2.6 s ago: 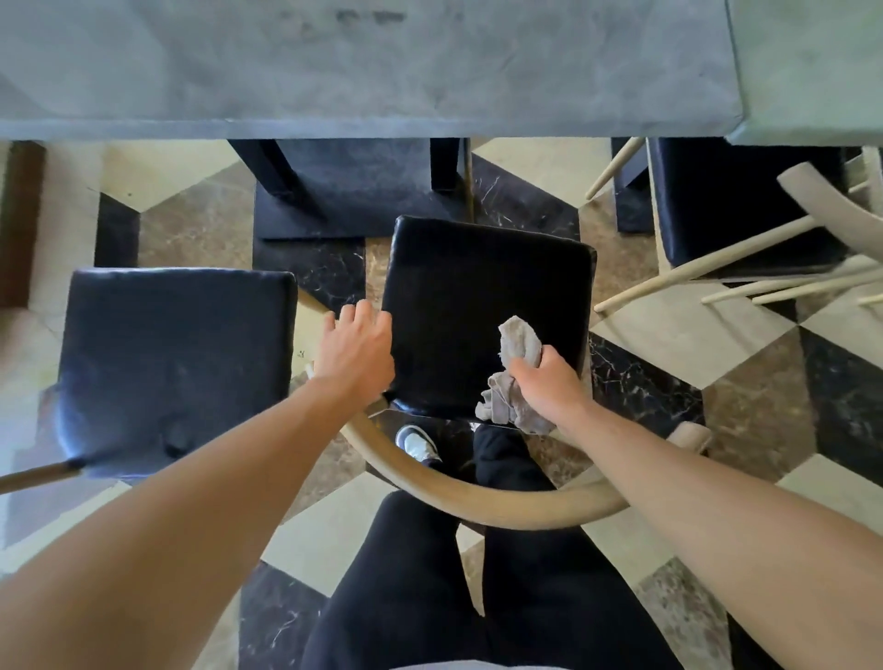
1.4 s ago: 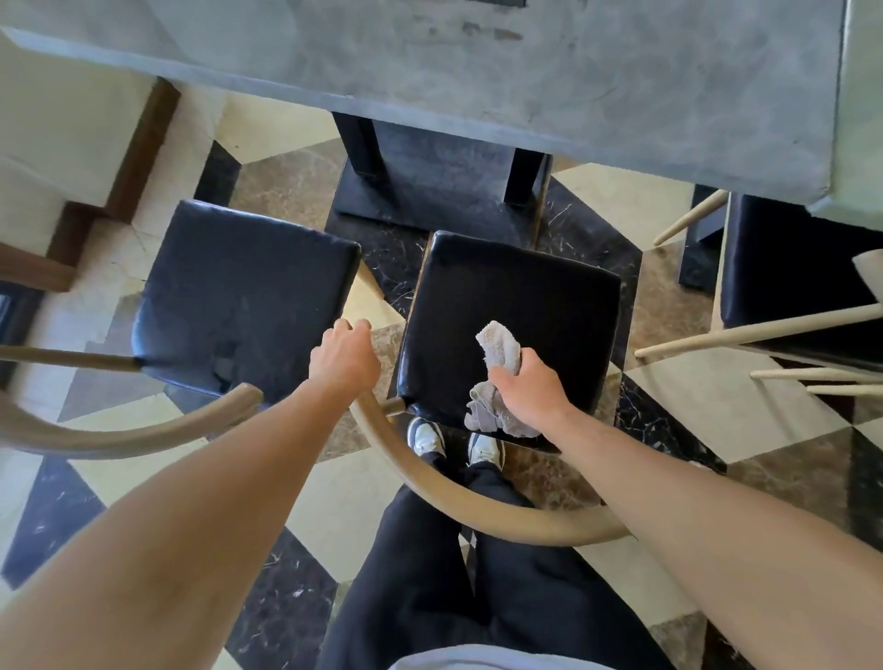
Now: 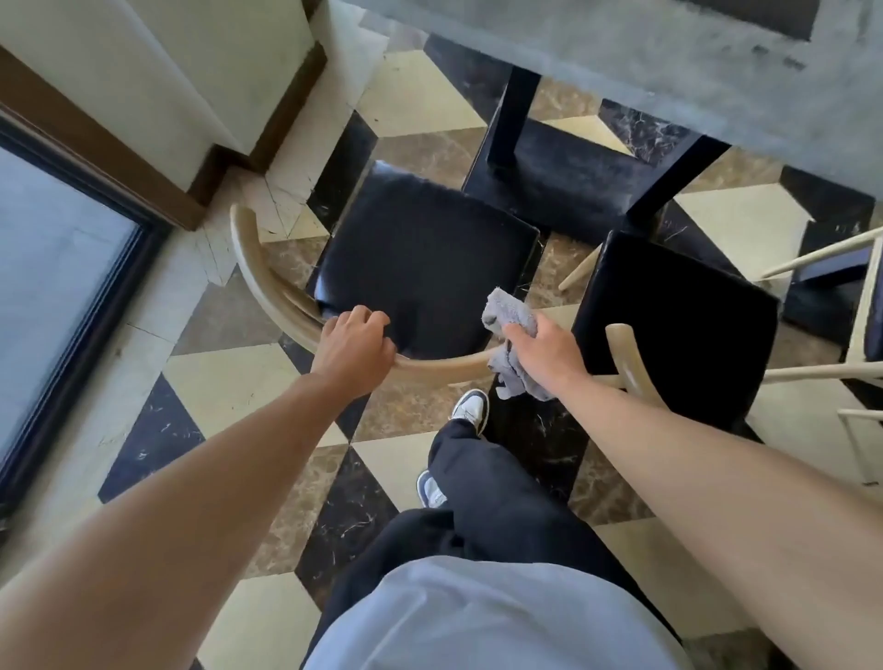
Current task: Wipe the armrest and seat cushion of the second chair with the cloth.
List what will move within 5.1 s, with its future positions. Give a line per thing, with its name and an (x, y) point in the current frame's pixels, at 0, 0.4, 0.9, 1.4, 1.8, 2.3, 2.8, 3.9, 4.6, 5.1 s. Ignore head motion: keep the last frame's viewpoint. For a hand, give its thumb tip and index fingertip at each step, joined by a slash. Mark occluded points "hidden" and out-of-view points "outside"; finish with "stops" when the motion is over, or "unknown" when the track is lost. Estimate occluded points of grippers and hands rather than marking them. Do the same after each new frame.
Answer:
gray cloth: (510, 343) (510, 336) (501, 337) (491, 349) (477, 356) (392, 355) (297, 324) (231, 200) (230, 239) (311, 354)
left hand: (384, 335)/(383, 321) (395, 326)/(388, 327) (360, 314)/(353, 320) (334, 315)/(325, 320) (337, 316)/(326, 324) (298, 284)/(293, 292) (238, 234)/(249, 215) (160, 208)/(180, 208) (184, 233)/(205, 237) (278, 304)/(289, 294)
right hand: (509, 322)/(517, 318) (510, 313)/(525, 320) (503, 332)/(525, 328) (481, 361)/(509, 350) (455, 370)/(492, 362) (361, 368)/(409, 362) (280, 360)/(323, 316) (220, 197)/(255, 185) (214, 273)/(265, 241) (317, 379)/(346, 352)

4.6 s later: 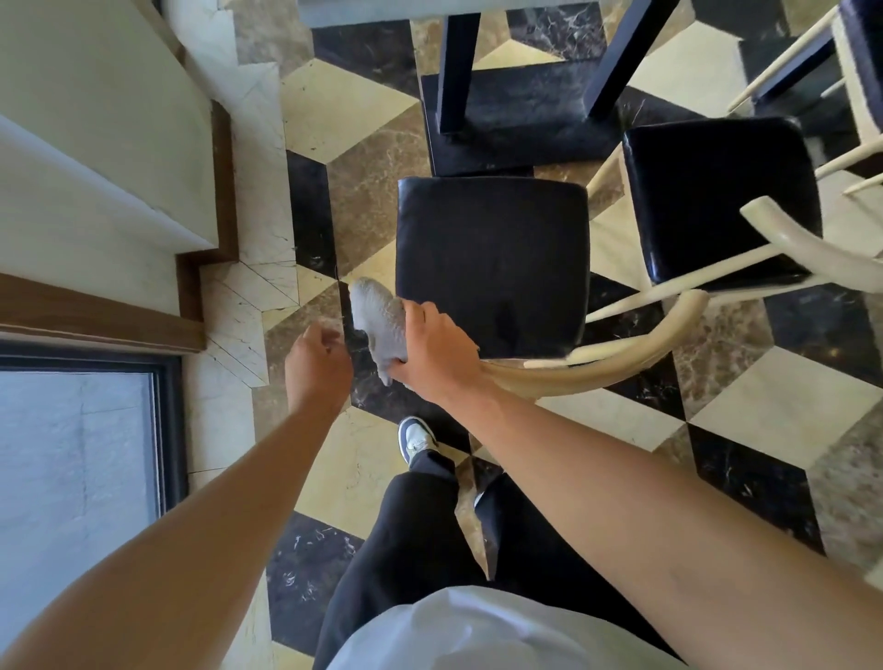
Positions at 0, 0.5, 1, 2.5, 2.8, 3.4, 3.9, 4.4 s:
gray cloth: (378, 323) (542, 383) (649, 337) (604, 238) (599, 209) (579, 193) (573, 184) (541, 178)
left hand: (327, 344)/(341, 337) (473, 356)/(475, 341) (539, 304)/(543, 306) (535, 273)/(531, 269) (514, 265)/(510, 259) (491, 247)/(488, 237) (436, 238)/(430, 214) (421, 249)/(422, 229)
right hand: (385, 365)/(410, 307) (567, 401)/(565, 362) (679, 330)/(666, 316) (616, 246)/(610, 245) (605, 223)/(602, 213) (575, 208)/(589, 183) (560, 196)/(581, 184) (529, 187)/(544, 175)

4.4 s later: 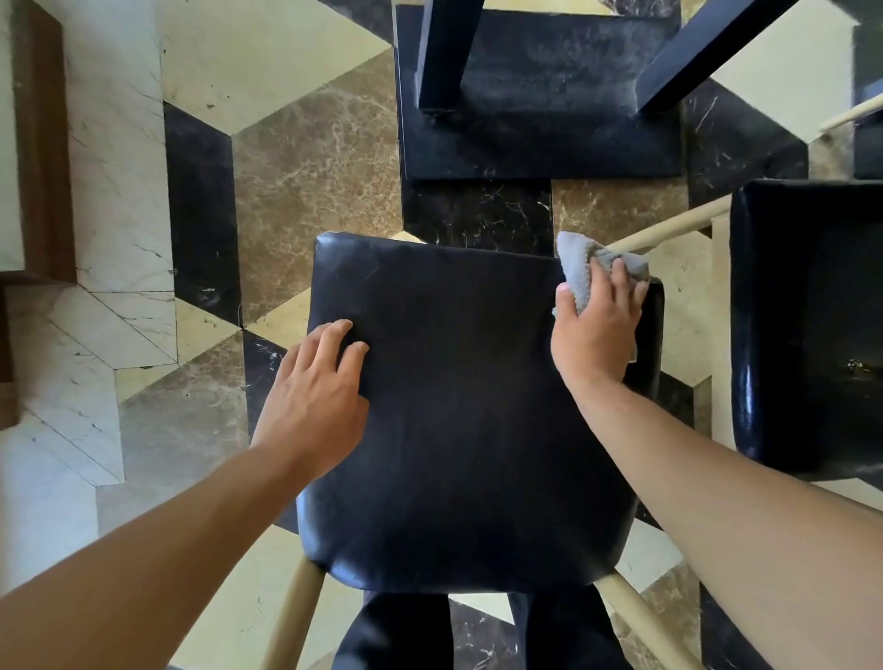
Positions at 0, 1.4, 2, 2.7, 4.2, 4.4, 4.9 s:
gray cloth: (590, 269) (325, 252) (308, 281) (436, 304) (661, 365) (657, 370) (643, 354)
left hand: (347, 400)/(353, 351) (249, 414)/(242, 365) (246, 405)/(236, 354) (372, 375)/(367, 328) (471, 458)/(459, 405) (432, 461)/(418, 409) (331, 431)/(311, 382)
right hand: (568, 286)/(596, 260) (303, 284)/(311, 232) (302, 322)/(288, 265) (441, 352)/(433, 295) (665, 374)/(676, 367) (656, 379)/(674, 369) (607, 378)/(648, 356)

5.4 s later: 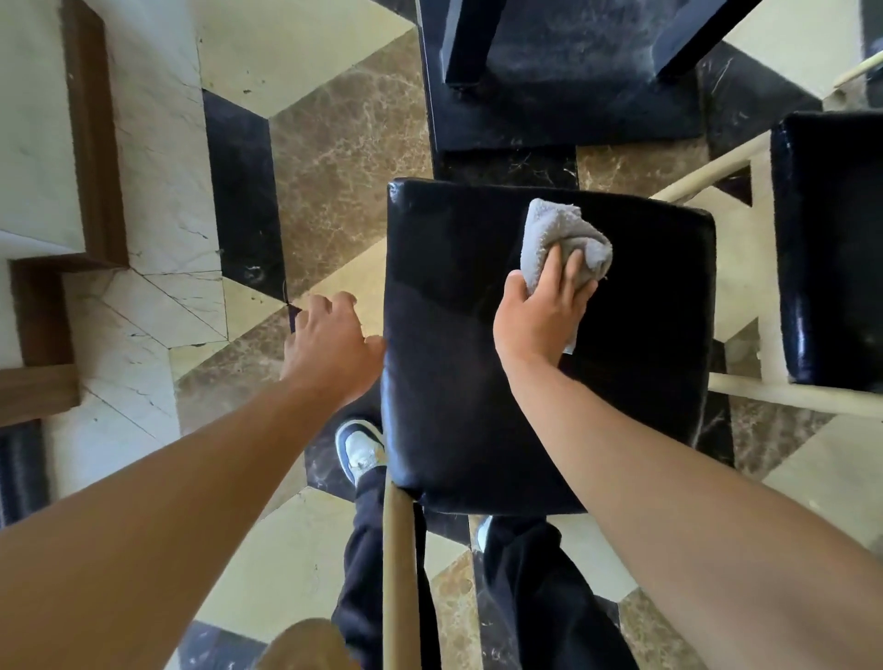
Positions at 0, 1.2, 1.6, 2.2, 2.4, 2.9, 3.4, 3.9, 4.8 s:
gray cloth: (561, 249) (363, 312) (411, 311) (563, 317) (599, 317) (666, 317) (690, 334) (608, 332) (403, 345)
left hand: (373, 336)/(348, 298) (320, 355)/(300, 324) (359, 308)/(337, 296) (474, 286)/(447, 263) (516, 298)/(491, 275) (573, 325)/(546, 303) (477, 308)/(456, 282) (372, 346)/(353, 320) (327, 408)/(314, 385)
right hand: (520, 278)/(558, 251) (357, 340)/(344, 311) (416, 352)/(405, 303) (568, 361)/(585, 311) (602, 360)/(621, 311) (667, 356)/(694, 322) (707, 356)/(729, 344) (569, 368)/(605, 343) (400, 397)/(396, 341)

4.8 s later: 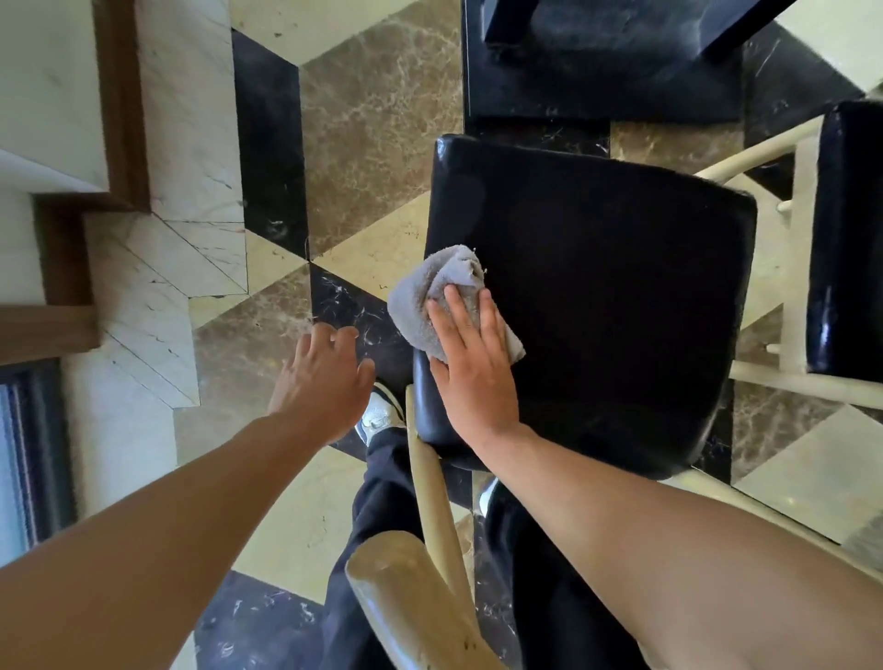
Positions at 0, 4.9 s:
gray cloth: (444, 304) (672, 442)
right hand: (436, 356)/(438, 300) (692, 436)/(671, 469)

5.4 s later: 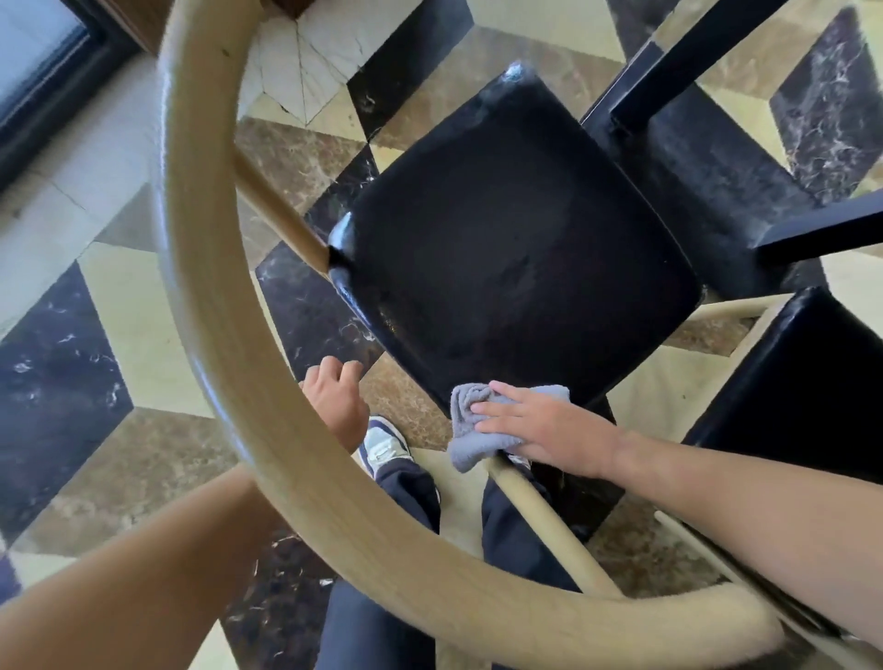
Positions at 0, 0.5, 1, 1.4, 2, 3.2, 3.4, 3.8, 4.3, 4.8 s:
gray cloth: (477, 383) (436, 337) (392, 251) (508, 213) (657, 305) (560, 161) (561, 84) (450, 79) (336, 154) (384, 170)
left hand: (355, 381)/(355, 349) (280, 352)/(266, 312) (191, 280)/(172, 216) outside (492, 144)/(478, 99) (443, 107)/(449, 94) (436, 96)/(444, 77) (402, 86)/(409, 71) (331, 88)/(358, 62) (317, 77)/(324, 73)

